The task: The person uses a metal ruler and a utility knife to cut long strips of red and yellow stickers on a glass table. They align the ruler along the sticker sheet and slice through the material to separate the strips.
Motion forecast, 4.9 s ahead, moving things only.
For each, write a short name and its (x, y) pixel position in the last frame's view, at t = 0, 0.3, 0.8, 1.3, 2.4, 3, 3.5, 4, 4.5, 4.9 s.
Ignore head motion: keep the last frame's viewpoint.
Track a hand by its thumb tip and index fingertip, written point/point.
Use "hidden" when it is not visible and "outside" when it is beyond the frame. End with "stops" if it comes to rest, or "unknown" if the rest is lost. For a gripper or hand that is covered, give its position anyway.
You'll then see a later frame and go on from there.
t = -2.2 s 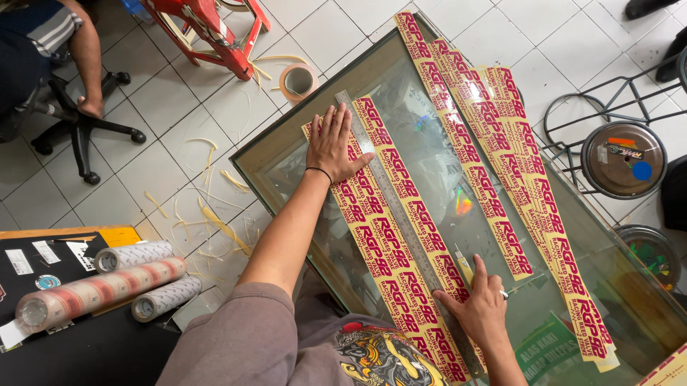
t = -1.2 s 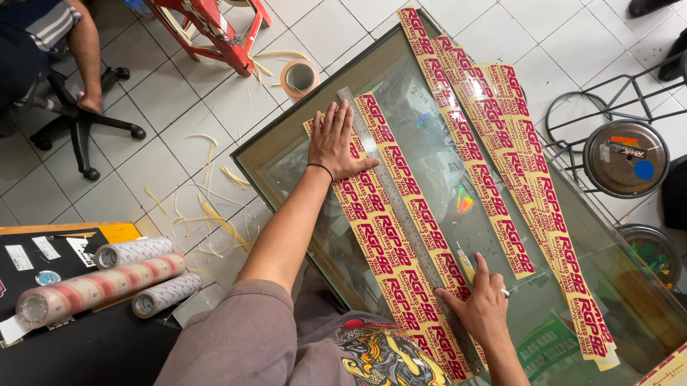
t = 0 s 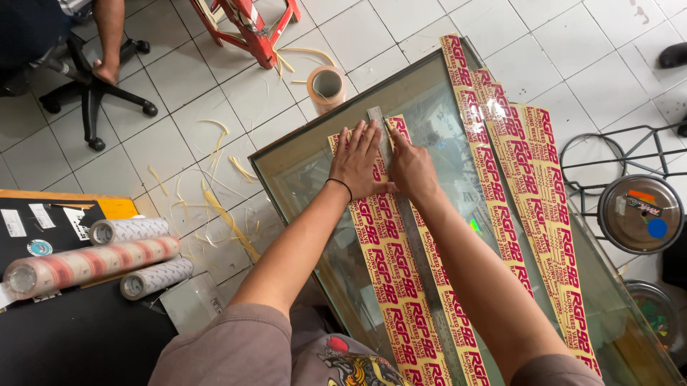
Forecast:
metal ruler: (415, 247) (418, 252) (417, 256) (427, 279) (432, 282) (429, 285) (432, 286) (415, 210) (423, 250) (426, 250)
yellow utility knife: (391, 137) (399, 164) (422, 227) (422, 206) (422, 201) (430, 231) (458, 332) (434, 240) (433, 226) (434, 230)
red and yellow sticker sheet: (393, 261) (396, 264) (395, 265) (399, 255) (399, 250) (396, 248) (400, 250) (382, 193) stops
left hand: (399, 190)/(380, 131) (402, 189)/(379, 130) (405, 190)/(380, 137) (422, 247)/(402, 197) (430, 270)/(411, 204) (426, 269)/(409, 206) (435, 275)/(412, 209) (425, 228)/(406, 175) (434, 286)/(419, 226) (434, 287)/(419, 226)
right hand: (391, 152)/(386, 132) (396, 181)/(396, 164) (430, 251)/(422, 224) (431, 230)/(424, 208) (434, 215)/(423, 201) (434, 248)/(424, 225) (464, 357)/(457, 329) (441, 261)/(433, 237) (442, 247)/(432, 234) (445, 247)/(434, 242)

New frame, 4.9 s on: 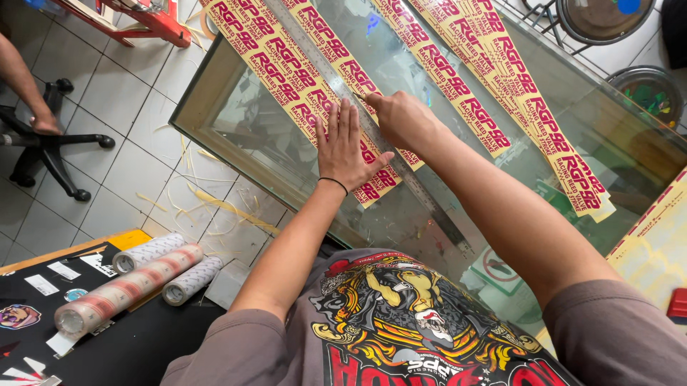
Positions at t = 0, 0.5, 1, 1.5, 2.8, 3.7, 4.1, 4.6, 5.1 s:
metal ruler: (371, 127) (374, 132) (375, 137) (372, 135) (344, 99) (352, 113) (361, 124) (350, 124) (347, 131)
yellow utility knife: (365, 100) (364, 101) (365, 101) (363, 100) (390, 148) (443, 194) (444, 201) (435, 205) (428, 196)
red and yellow sticker sheet: (303, 91) (303, 95) (303, 98) (302, 99) (296, 87) (290, 91) (299, 99) (345, 155) (357, 157)
left hand: (394, 157)/(356, 108) (395, 158)/(356, 108) (395, 158)/(356, 108) (395, 158)/(356, 108) (391, 158)/(356, 110) (366, 140)/(338, 107) (359, 161)/(332, 133) (358, 177)/(332, 142) (283, 63)/(247, 34)
right hand: (382, 111)/(373, 114) (382, 112)/(370, 114) (378, 114)/(369, 114) (383, 110)/(368, 110) (388, 160)/(383, 142) (435, 218)/(448, 217) (432, 218)/(442, 206) (420, 218)/(433, 202) (418, 214)/(435, 204)

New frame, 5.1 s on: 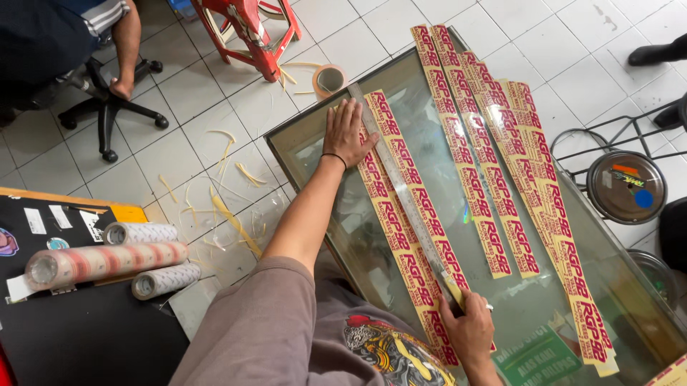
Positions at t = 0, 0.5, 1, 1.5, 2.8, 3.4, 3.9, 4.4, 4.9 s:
yellow utility knife: (454, 287) (485, 267) (482, 267) (483, 267) (484, 266) (484, 266) (485, 266) (485, 266) (504, 255)
left hand: (377, 133)/(359, 102) (382, 136)/(367, 103) (379, 138)/(364, 103) (381, 137)/(365, 102) (381, 138)/(364, 103) (381, 138)/(364, 104) (382, 138)/(364, 103) (381, 139)/(364, 104) (388, 160)/(364, 106)
right hand: (439, 300)/(457, 296) (446, 293)/(494, 261) (445, 295)/(495, 262) (444, 296)/(494, 261) (445, 295)/(494, 259) (446, 293)/(494, 261) (447, 295)/(494, 259) (446, 294)/(494, 260) (473, 264)/(514, 246)

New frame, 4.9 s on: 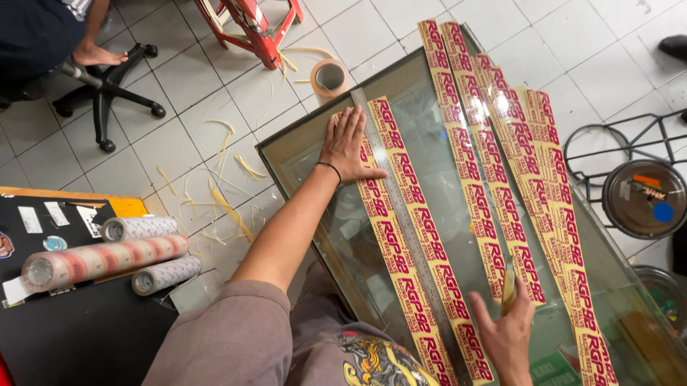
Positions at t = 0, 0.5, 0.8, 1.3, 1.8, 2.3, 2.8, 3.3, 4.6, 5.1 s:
metal ruler: (409, 236) (407, 227) (404, 223) (406, 228) (408, 225) (406, 223) (406, 225) (406, 226) (421, 262) (425, 265)
yellow utility knife: (508, 287) (388, 119) (377, 115) (400, 175) (409, 192) (409, 189) (408, 187) (423, 237) (425, 220) (427, 221)
red and yellow sticker sheet: (394, 244) (391, 238) (390, 234) (393, 242) (394, 242) (390, 237) (388, 237) (389, 237) (379, 191) (382, 194)
left hand: (388, 176)/(363, 114) (387, 176)/(363, 114) (387, 175)/(363, 114) (388, 172)/(365, 114) (415, 230)/(390, 178) (418, 250)/(392, 184) (418, 252)/(393, 185) (420, 252)/(391, 186) (435, 271)/(411, 213) (430, 277)/(411, 214)
right hand: (474, 296)/(519, 276) (387, 131)/(389, 136) (377, 129)/(378, 133) (402, 195)/(403, 197) (410, 225)/(417, 215) (415, 212)/(417, 212) (416, 210)/(417, 210) (419, 253)/(418, 251) (433, 242)/(428, 245) (439, 239)/(432, 246)

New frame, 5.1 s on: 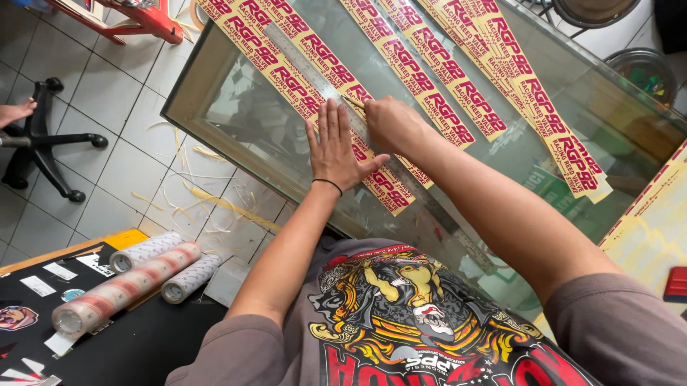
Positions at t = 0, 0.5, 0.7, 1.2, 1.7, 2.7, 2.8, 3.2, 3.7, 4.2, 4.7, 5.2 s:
metal ruler: (378, 150) (378, 151) (378, 151) (378, 150) (373, 143) (350, 144) (350, 139) (347, 141) (359, 151) (362, 150) (369, 132) (346, 143)
yellow utility knife: (355, 103) (355, 103) (355, 103) (356, 105) (415, 173) (420, 158) (423, 154) (426, 151) (520, 106) (436, 203) (444, 195) (406, 185)
red and yellow sticker sheet: (302, 99) (303, 97) (302, 97) (303, 98) (302, 96) (300, 123) (298, 119) (297, 121) (299, 124) (300, 126) (340, 146) (360, 147)
red and yellow sticker strip: hidden hidden hidden hidden hidden (323, 92) (323, 87) (332, 89) (408, 37) (419, 37) stops
left hand: (388, 160)/(342, 107) (389, 166)/(342, 106) (390, 165)/(343, 106) (390, 164)/(342, 106) (391, 161)/(343, 106) (388, 184)/(339, 131) (389, 182)/(338, 129) (388, 182)/(337, 130) (387, 182)/(337, 129) (371, 165)/(326, 122) (385, 187)/(351, 151) (283, 94)/(249, 65)
right hand: (374, 115)/(374, 127) (372, 116)/(374, 127) (373, 117)/(373, 129) (373, 117)/(371, 127) (424, 192)/(422, 185) (412, 183)/(428, 182) (412, 182)/(429, 177) (417, 172)/(432, 156) (494, 136)/(528, 117) (432, 225)/(446, 221) (433, 217)/(447, 193) (403, 200)/(415, 188)

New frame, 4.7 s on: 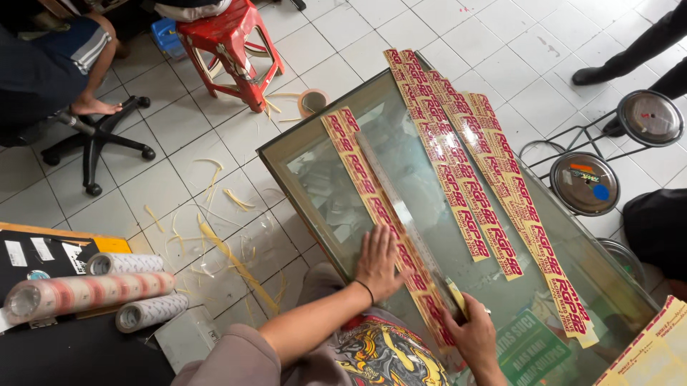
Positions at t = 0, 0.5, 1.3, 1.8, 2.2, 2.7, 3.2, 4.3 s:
metal ruler: (408, 223) (392, 222) (396, 234) stops
yellow utility knife: (457, 296) (428, 275) (462, 264) stops
red and yellow sticker sheet: (386, 223) (402, 229) stops
left hand: (413, 268)/(393, 231) (361, 171)/(346, 145) (361, 166)/(345, 134) stops
right hand: (444, 312)/(459, 296) (422, 287)/(434, 280) (431, 293)/(477, 260) stops

